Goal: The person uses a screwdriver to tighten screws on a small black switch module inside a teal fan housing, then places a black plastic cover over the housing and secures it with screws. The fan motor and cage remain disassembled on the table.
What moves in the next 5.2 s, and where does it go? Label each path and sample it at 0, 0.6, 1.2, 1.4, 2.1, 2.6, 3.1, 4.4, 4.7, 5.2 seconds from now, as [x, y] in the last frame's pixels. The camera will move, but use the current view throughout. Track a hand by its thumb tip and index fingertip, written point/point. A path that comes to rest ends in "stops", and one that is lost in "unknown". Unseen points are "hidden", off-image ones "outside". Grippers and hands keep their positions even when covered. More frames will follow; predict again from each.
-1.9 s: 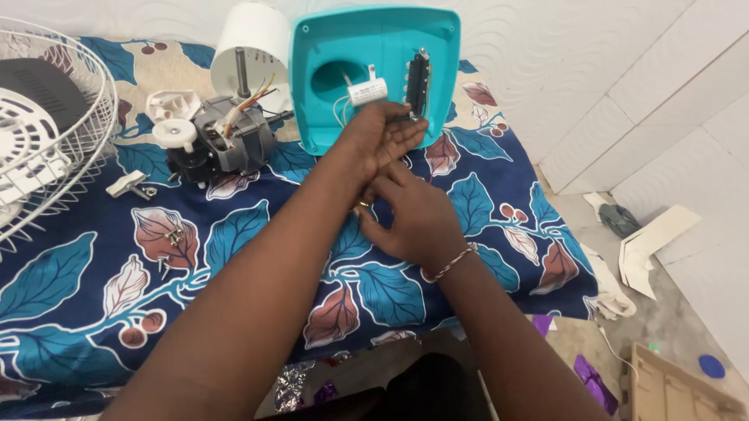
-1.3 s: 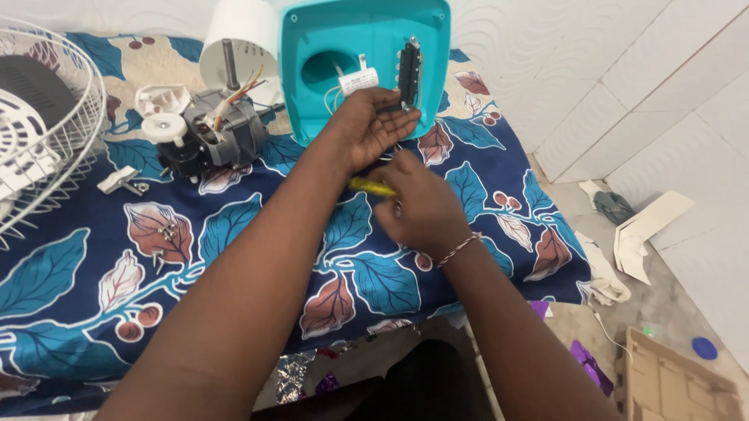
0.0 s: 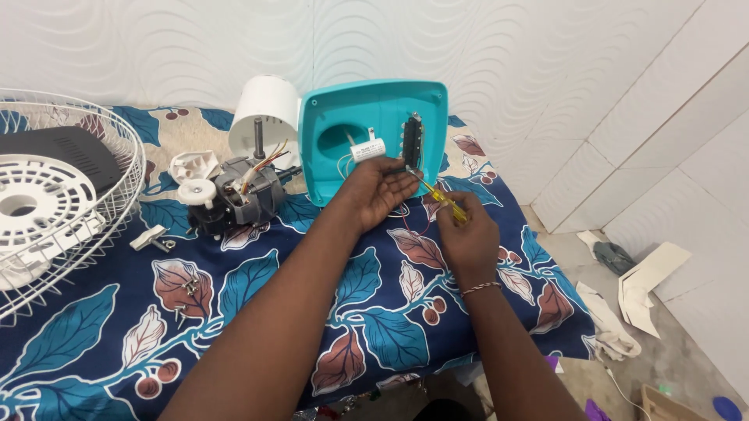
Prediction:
yellow-handled screwdriver: [440, 196] [439, 199] [441, 197] [441, 198] [438, 190] [435, 183] [428, 180] hidden [436, 179] [436, 176]
right hand: [443, 204]/[447, 197] [444, 204]/[448, 199] [448, 204]/[448, 201] [446, 204]/[448, 201] [435, 192]/[449, 190] [430, 186]/[450, 177] [432, 176]/[446, 196] [424, 176]/[433, 170] [437, 178]/[442, 179] [428, 178]/[440, 172]

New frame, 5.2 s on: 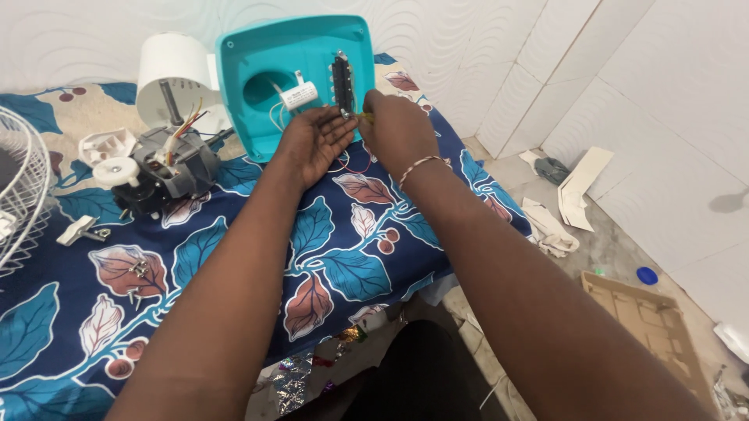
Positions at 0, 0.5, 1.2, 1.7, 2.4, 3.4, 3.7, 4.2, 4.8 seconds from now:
yellow-handled screwdriver: [367, 117] [369, 128] [353, 124] [353, 125] [350, 123] [366, 121] [353, 121] stops
left hand: [325, 109]/[341, 111] [320, 108]/[340, 112] [315, 109]/[337, 111] [311, 112]/[334, 112] stops
right hand: [360, 120]/[370, 112] [371, 121]/[373, 145] [356, 126]/[371, 136] [351, 124]/[359, 120] [356, 125]/[366, 130] [358, 122]/[366, 120] [358, 119]/[363, 132] [362, 126]/[372, 130] [360, 111]/[369, 135]

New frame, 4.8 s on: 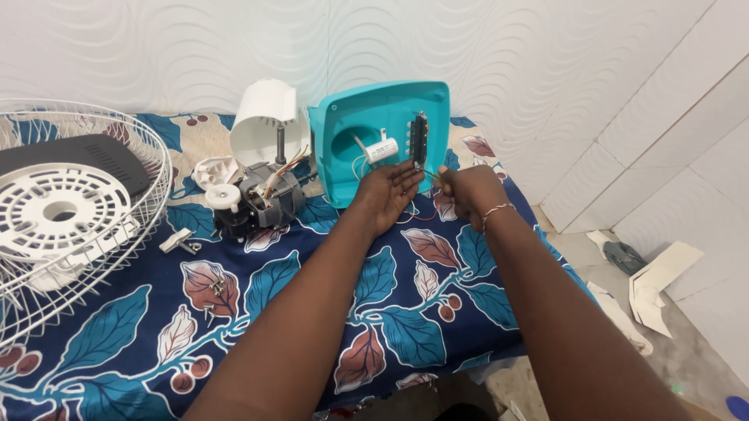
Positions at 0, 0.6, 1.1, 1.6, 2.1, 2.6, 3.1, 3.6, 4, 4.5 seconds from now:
right hand: [441, 169]/[446, 193] [437, 166]/[441, 189] [441, 171]/[447, 172] [425, 181]/[437, 182] [436, 169]/[439, 167] [437, 172]/[438, 178] [441, 168]/[443, 162] [442, 170]/[454, 186] [440, 164]/[447, 161] [438, 180]/[452, 174]

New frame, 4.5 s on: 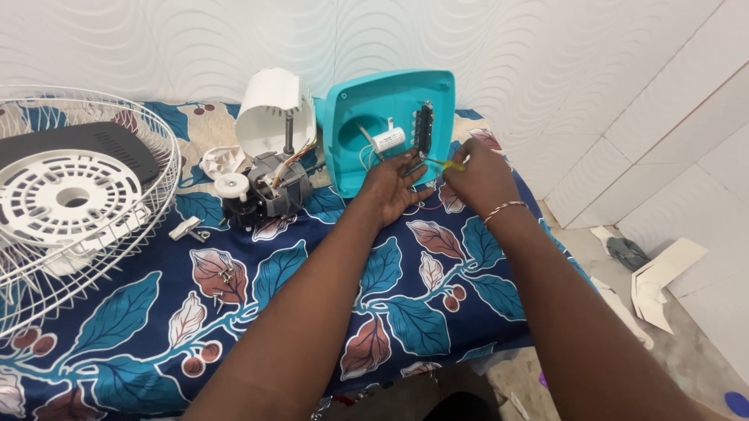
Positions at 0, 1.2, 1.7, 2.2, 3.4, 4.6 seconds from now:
right hand: [447, 174]/[460, 167] [455, 159]/[465, 177] [452, 165]/[462, 167] [450, 165]/[461, 165] [444, 157]/[454, 158] [450, 159]/[459, 154]

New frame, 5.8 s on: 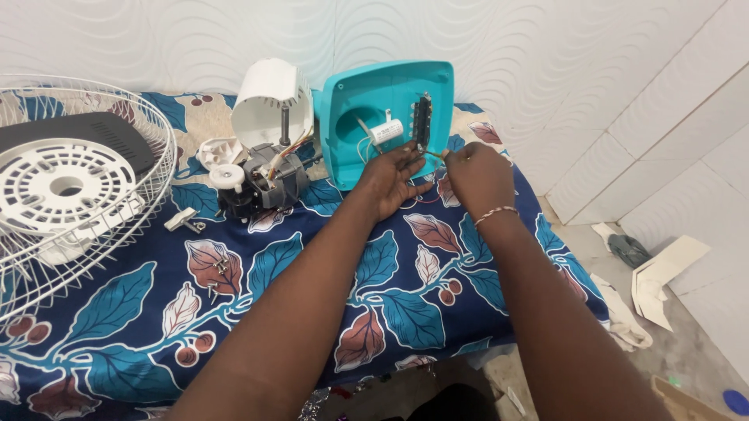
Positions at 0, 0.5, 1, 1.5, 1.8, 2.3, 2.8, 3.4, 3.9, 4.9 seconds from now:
yellow-handled screwdriver: [444, 156] [470, 178] [470, 180] [448, 180] [448, 178] [456, 182] [459, 182] hidden hidden hidden
teal fan housing with black switch module: [387, 123] [387, 123] [387, 123] [387, 123] [384, 124] [384, 125] [376, 131] [378, 142] stops
thin red wire: [428, 201] [428, 201] [428, 201] [428, 201] [428, 201] [428, 201] [428, 201] [431, 195] [427, 183] [427, 158]
left hand: [406, 151]/[418, 145] [406, 150]/[415, 143] [408, 148]/[421, 147] [356, 151]/[375, 149] [350, 199]/[364, 184] [350, 209]/[357, 187] [352, 219]/[347, 205] [345, 214]/[343, 206] [419, 183]/[401, 168] [420, 157]/[411, 154]
right hand: [446, 152]/[457, 165] [471, 179]/[482, 175] [468, 181]/[476, 176] [457, 189]/[452, 188] [429, 198]/[438, 196] [461, 184]/[464, 177] [462, 183]/[466, 170] [437, 185]/[437, 178] [432, 188]/[431, 179] [440, 178]/[438, 168]

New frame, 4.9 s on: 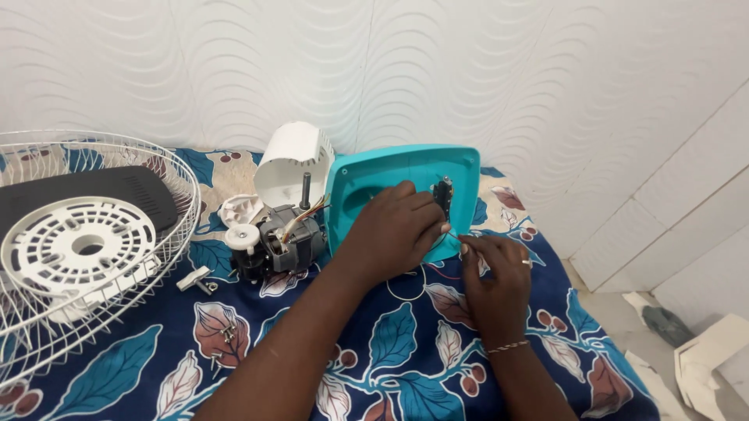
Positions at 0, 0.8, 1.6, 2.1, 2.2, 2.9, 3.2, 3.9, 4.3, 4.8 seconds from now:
thin red wire: [454, 235] [439, 197] [455, 205] [455, 211] [457, 211] [465, 223] [462, 219] [457, 214] stops
left hand: [446, 230]/[437, 226] [444, 206]/[435, 202] [455, 237]/[452, 211] [456, 248]/[459, 215] [454, 243]/[455, 210] [453, 248]/[442, 224] [455, 234]/[444, 231] [440, 229]/[438, 205] stops
right hand: [465, 249]/[463, 239] [450, 203]/[449, 195] [456, 212]/[459, 205] [453, 212]/[457, 206] [455, 213]/[460, 209] [473, 227]/[473, 222] [467, 222]/[471, 216] [456, 217]/[460, 209] stops

